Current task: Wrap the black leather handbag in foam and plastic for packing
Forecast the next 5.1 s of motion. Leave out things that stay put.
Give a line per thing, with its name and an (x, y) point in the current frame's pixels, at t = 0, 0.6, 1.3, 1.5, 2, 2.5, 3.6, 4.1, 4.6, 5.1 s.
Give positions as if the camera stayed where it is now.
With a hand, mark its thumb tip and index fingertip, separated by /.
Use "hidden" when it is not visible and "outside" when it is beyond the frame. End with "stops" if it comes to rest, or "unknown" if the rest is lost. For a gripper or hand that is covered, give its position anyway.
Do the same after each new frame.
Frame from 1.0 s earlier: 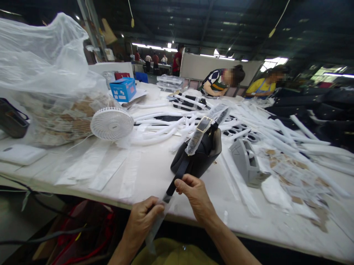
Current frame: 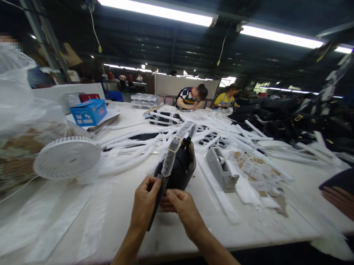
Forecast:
clear plastic strap sleeve: (155, 208) (160, 181) (158, 203) (155, 214) (153, 231) (154, 240) (159, 186) (158, 186) (159, 225) (156, 194)
piece of clear tape: hidden hidden hidden hidden hidden hidden hidden (244, 164) (227, 186) (161, 184)
left hand: (162, 179)/(159, 187) (157, 192)/(163, 181) (155, 219)/(159, 209) (154, 248)/(163, 236) (154, 215)/(163, 221) (128, 261)/(131, 247) (165, 187)/(162, 191) (165, 189)/(161, 192) (165, 187)/(164, 195) (162, 190)/(161, 201)
right hand: (167, 189)/(161, 195) (161, 181)/(161, 192) (163, 180)/(163, 189) (162, 180)/(163, 189) (161, 181)/(163, 188) (162, 181)/(164, 191) (234, 167)/(236, 174) (242, 169)/(242, 174) (224, 187)/(227, 194) (162, 183)/(170, 189)

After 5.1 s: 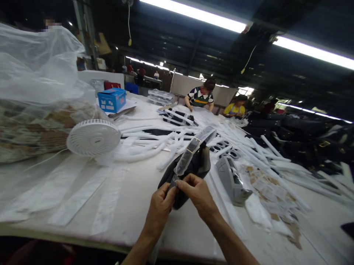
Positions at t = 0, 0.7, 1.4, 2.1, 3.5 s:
clear plastic strap sleeve: (170, 190) (165, 231) (174, 232) (171, 190) (164, 227)
piece of clear tape: (176, 181) (177, 189) (176, 188) (175, 189) (172, 188)
left hand: (177, 186)/(173, 198) (172, 182)/(174, 194) (176, 186)/(177, 197) (173, 191)/(173, 199) (174, 191)/(175, 205)
right hand: (178, 180)/(185, 188) (178, 189)/(180, 192) (176, 187)/(177, 193) (186, 187)/(178, 193) (175, 184)/(170, 196)

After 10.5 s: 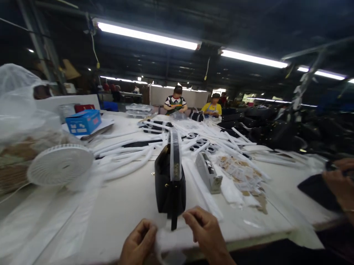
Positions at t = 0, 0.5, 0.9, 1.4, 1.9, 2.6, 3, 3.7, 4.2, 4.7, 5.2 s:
black leather handbag: (170, 184) (170, 182) (170, 179) (170, 178) (171, 179) (171, 179) (172, 181) (172, 172) (168, 172) (166, 174) (166, 178)
clear plastic strap sleeve: (165, 243) (145, 263) outside outside outside (148, 262) (165, 242) (173, 221) (169, 229) (172, 225) (172, 200)
left hand: (156, 225)/(152, 235) (151, 226)/(147, 235) (151, 238)/(147, 254) (149, 240)/(145, 248) (151, 248)/outside (154, 246)/(156, 252) (172, 217)/(168, 225) (173, 182)/(172, 188) (171, 197)/(168, 204) (171, 207)/(175, 195) (172, 219)/(179, 199)
right hand: (183, 214)/(183, 223) (167, 221)/(170, 225) (172, 214)/(170, 216) (168, 214)/(168, 217) (169, 214)/(169, 215) (166, 218)/(167, 223) (184, 205)/(179, 207) (180, 187)/(178, 194) (172, 187)/(178, 193) (172, 187)/(178, 194) (170, 188)/(178, 190)

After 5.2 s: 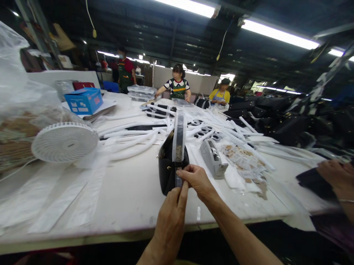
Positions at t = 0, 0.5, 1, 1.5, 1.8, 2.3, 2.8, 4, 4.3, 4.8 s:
clear plastic strap sleeve: (179, 183) (182, 215) (182, 209) (184, 206) (185, 210) (184, 211) (184, 212) (179, 216) (186, 219) (189, 222)
piece of clear tape: hidden hidden hidden hidden hidden (227, 161) (228, 177) (183, 178) (182, 177) (185, 181)
left hand: (178, 199)/(186, 182) (173, 187)/(177, 193) (184, 173)/(184, 185) (187, 176)/(184, 187) (186, 175)/(184, 186) (186, 175)/(184, 185) (185, 176)/(185, 187) (180, 176)/(185, 191) (180, 173)/(185, 187) (185, 178)/(191, 191)
right hand: (177, 171)/(184, 174) (179, 171)/(185, 176) (200, 164)/(200, 171) (220, 154)/(220, 159) (219, 152)/(219, 155) (228, 157)/(232, 158) (227, 174)/(230, 178) (186, 181)/(187, 181) (181, 179)/(183, 180) (187, 177)/(191, 188)

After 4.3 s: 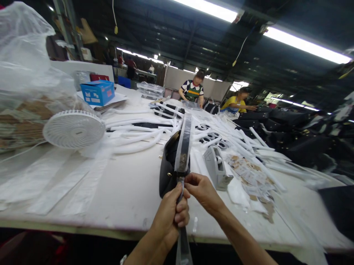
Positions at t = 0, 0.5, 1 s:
left hand: (182, 178)/(185, 194) (187, 184)/(191, 199) (189, 194)/(193, 211)
right hand: (182, 185)/(183, 186) (189, 184)/(192, 196) (186, 184)/(180, 190)

